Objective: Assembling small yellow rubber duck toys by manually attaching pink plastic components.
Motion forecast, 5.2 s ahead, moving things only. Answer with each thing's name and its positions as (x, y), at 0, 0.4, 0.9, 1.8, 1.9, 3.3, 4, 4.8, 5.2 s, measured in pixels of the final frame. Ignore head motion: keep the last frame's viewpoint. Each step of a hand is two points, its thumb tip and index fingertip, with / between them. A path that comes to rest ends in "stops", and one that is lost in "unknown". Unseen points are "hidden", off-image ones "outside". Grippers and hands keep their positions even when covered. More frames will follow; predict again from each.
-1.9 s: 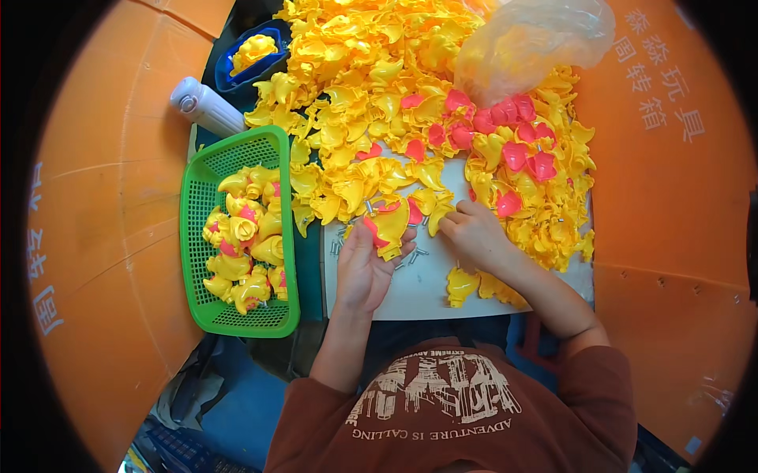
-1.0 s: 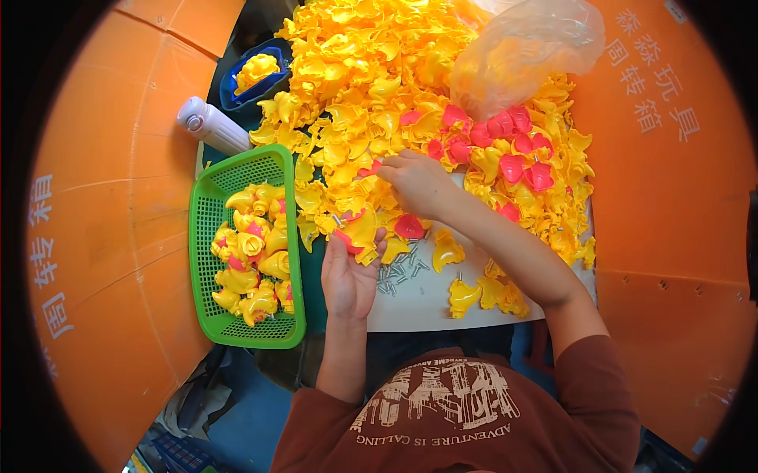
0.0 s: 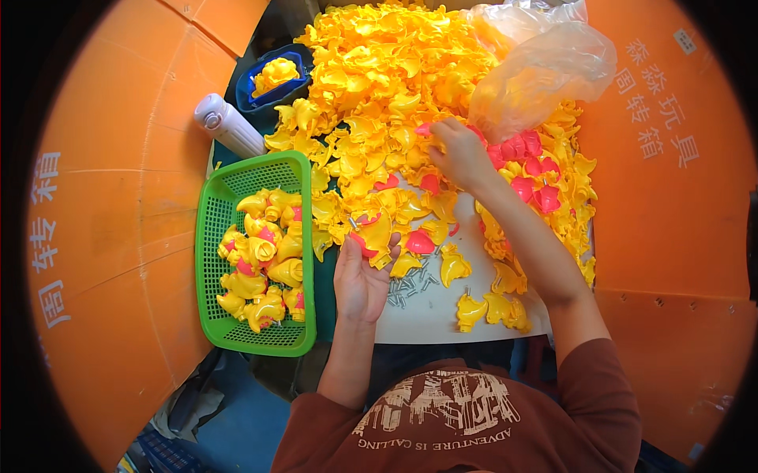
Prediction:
yellow toy body with pink belly and metal pin: (373, 239) (415, 222) (448, 242) (455, 254) (455, 254) (439, 250) (424, 259) (432, 263) (423, 256)
yellow plastic shell half: (431, 142) (449, 189) (465, 247) (466, 262) (466, 262) (455, 260) (440, 247) hidden hidden
small pink spine strip: (368, 219) (410, 203) hidden hidden hidden hidden hidden hidden (434, 287)
left hand: (347, 238)/(365, 221) (389, 220)/(406, 204) (427, 233)/(441, 207) (442, 253)/(445, 220) (440, 253)/(445, 221) (414, 237)/(433, 224) (411, 250)/(422, 230) (403, 247)/(434, 236) (393, 240)/(426, 228)
right hand: (434, 150)/(434, 137) (481, 201)/(477, 171) (471, 277)/(467, 228) (470, 292)/(476, 249) (469, 292)/(474, 249) (452, 283)/(454, 230) (442, 270)/(444, 259) (461, 284)/(460, 271) (466, 272)/(458, 257)

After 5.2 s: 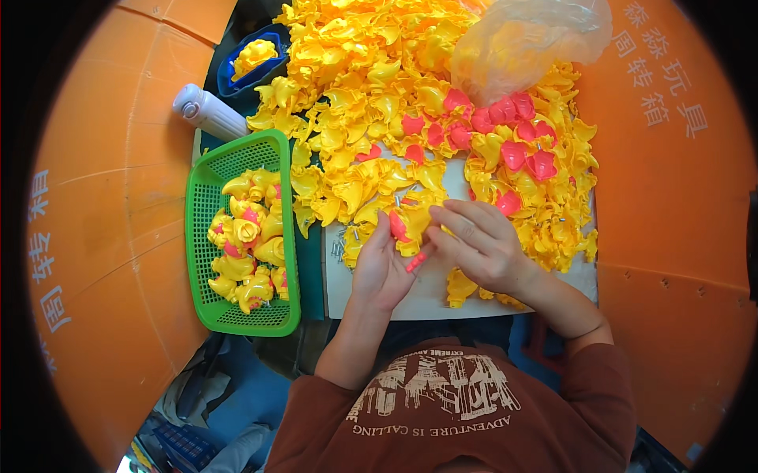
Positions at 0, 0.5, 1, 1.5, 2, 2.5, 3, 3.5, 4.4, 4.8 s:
yellow toy body with pink belly and metal pin: (407, 228) (406, 215) (432, 238) (435, 241) (433, 241) (425, 242) (380, 236) (370, 232) (405, 236) (429, 248)
yellow plastic shell half: hidden hidden hidden hidden hidden hidden (438, 235) (434, 231) (419, 245) (437, 257)
small pink spine strip: (416, 261) (427, 238) (439, 213) (442, 218) (440, 218) (408, 218) (380, 218) (368, 213) (411, 226) (435, 233)
left hand: (375, 212)/(411, 198) (370, 206)/(404, 188) (393, 218)/(420, 203) (409, 226)/(435, 213) (408, 227)/(431, 209) (404, 233)/(424, 210) (356, 235)/(372, 214) (342, 229)/(361, 209) (417, 245)/(409, 207) (425, 272)/(424, 220)
right hand: (451, 245)/(440, 229) (434, 269)/(420, 255) (459, 224)/(458, 217) (457, 231)/(454, 223) (453, 229)/(451, 219) (449, 233)/(438, 220) (423, 200)/(421, 172) (434, 239)/(435, 208) (428, 271)/(423, 233) (458, 235)/(443, 209)

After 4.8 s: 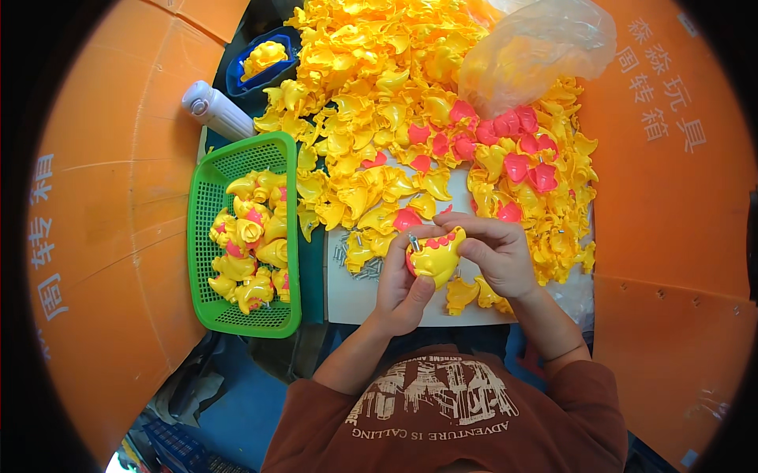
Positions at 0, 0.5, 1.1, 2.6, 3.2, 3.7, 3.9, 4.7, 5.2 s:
yellow toy body with pink belly and metal pin: (432, 255) (436, 256) (432, 252) (433, 242) (434, 241) (434, 239) stops
yellow plastic shell half: (441, 264) (444, 263) (438, 258) (441, 245) (443, 243) (444, 239) (442, 236) (440, 244) (435, 244)
small pink spine strip: (438, 241) (441, 243) (438, 239) (436, 221) (433, 222) (432, 220) (431, 215) (435, 221) (438, 224)
left hand: (428, 278)/(428, 228) (436, 282)/(430, 229) (441, 279)/(422, 229) (443, 257)/(426, 210) (434, 258)/(422, 210) (430, 254)/(419, 209) (431, 251)/(422, 206) (427, 250)/(426, 212) (428, 248)/(418, 207)
right hand: (460, 244)/(446, 217) (462, 243)/(446, 223) (459, 230)/(446, 211) (452, 224)/(444, 204) (440, 273)/(437, 214) (446, 273)/(436, 209) (442, 267)/(436, 207) (431, 272)/(440, 208) (457, 227)/(441, 212)

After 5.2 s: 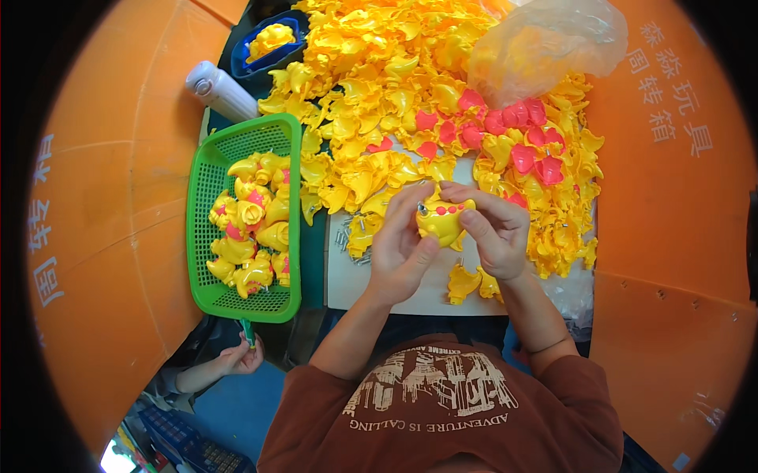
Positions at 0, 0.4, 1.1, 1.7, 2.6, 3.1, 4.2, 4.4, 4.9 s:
yellow toy body with pink belly and metal pin: (442, 220) (432, 209) (511, 224) (493, 213) (518, 226) (500, 227) (475, 221) (477, 209) (468, 216)
yellow plastic shell half: (444, 229) (437, 214) (521, 222) (502, 210) (522, 224) (506, 227) (484, 224) (483, 213) (466, 223)
small pink spine strip: (447, 210) (439, 198) hidden hidden hidden hidden hidden hidden (472, 201)
small green tube-shaped item: (249, 332) (249, 332) (251, 324) (192, 326) (191, 232) hidden hidden hidden hidden
left hand: (435, 234)/(427, 192) (440, 218)/(429, 181) (258, 332)/(244, 318) (197, 337)/(191, 318) (186, 241)/(180, 229) (157, 376)/(157, 373) (191, 319)/(191, 317) (204, 313)/(202, 311) (318, 374)/(319, 372)
right hand: (466, 215)/(449, 198) (465, 192)/(451, 177) (545, 193)/(520, 193) (522, 180)/(501, 179) (540, 199)/(522, 195) (525, 195)/(504, 196) (509, 200)/(493, 196) (511, 194)/(494, 186) (498, 196)/(476, 190)

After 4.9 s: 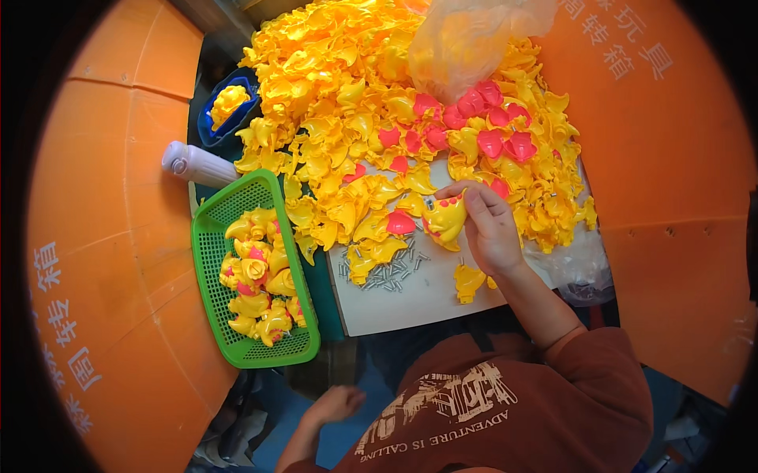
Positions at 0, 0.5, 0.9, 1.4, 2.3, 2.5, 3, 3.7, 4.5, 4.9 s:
yellow toy body with pink belly and metal pin: (444, 219) (439, 218) (445, 216) (418, 200) (347, 221) (232, 269) stops
yellow plastic shell half: (449, 225) (443, 224) (450, 218) (423, 204) (348, 218) hidden hidden hidden hidden hidden
small pink spine strip: (448, 202) (442, 208) (446, 199) (413, 185) hidden hidden hidden hidden hidden hidden
pink plastic belly piece: hidden hidden hidden hidden hidden hidden hidden (409, 205) (426, 180) (430, 179)
yellow shell half with metal pin: (385, 250) (385, 250) (385, 250) (385, 250) (385, 250) (385, 250) (386, 247) (395, 226) (406, 203) (392, 210)
left hand: (358, 400)/(359, 399) (440, 231)/(415, 196) (462, 228)/(429, 207) (414, 211)/(406, 196) (334, 228)/(337, 205) (272, 250)/(290, 218) (369, 241)/(373, 231) (378, 228)/(368, 210) (376, 203)/(391, 191) (368, 209)/(380, 198)
right hand: (471, 189)/(449, 190) (460, 200)/(447, 196) (458, 177)/(447, 193) (450, 164)/(432, 190) (431, 196)/(425, 200) (435, 205)/(439, 190) (443, 235)/(435, 213) (412, 197)/(416, 187) (436, 202)/(432, 189) (427, 195)/(427, 186)

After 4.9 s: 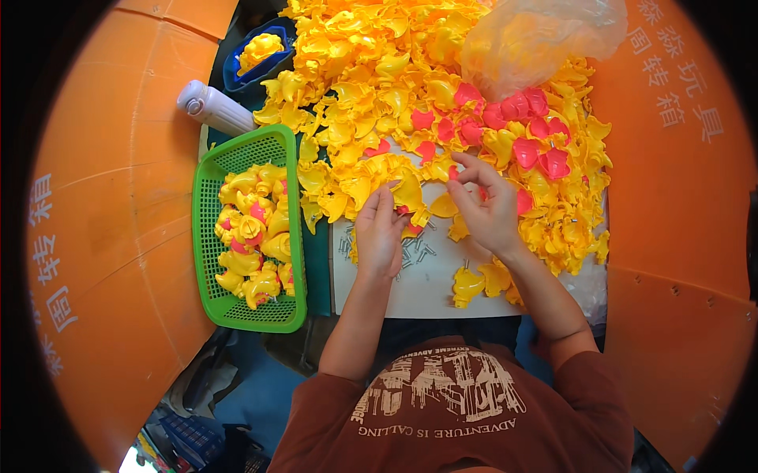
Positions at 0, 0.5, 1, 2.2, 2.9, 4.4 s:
pink plastic belly piece: (455, 174) (464, 191) (472, 191) (462, 186) (430, 216) (371, 234)
yellow shell half with metal pin: (407, 195) (437, 198) (426, 211) (428, 224) (419, 221) (379, 223)
left hand: (383, 190)/(397, 181) (424, 186)/(430, 178) (419, 203)/(424, 188) (425, 218)/(429, 205) (405, 202)/(428, 186) (358, 229)/(373, 209)
right hand: (447, 189)/(450, 179) (441, 189)/(447, 185) (469, 193)/(465, 169) (460, 194)/(452, 168) (442, 227)/(437, 217) (453, 228)/(457, 225)

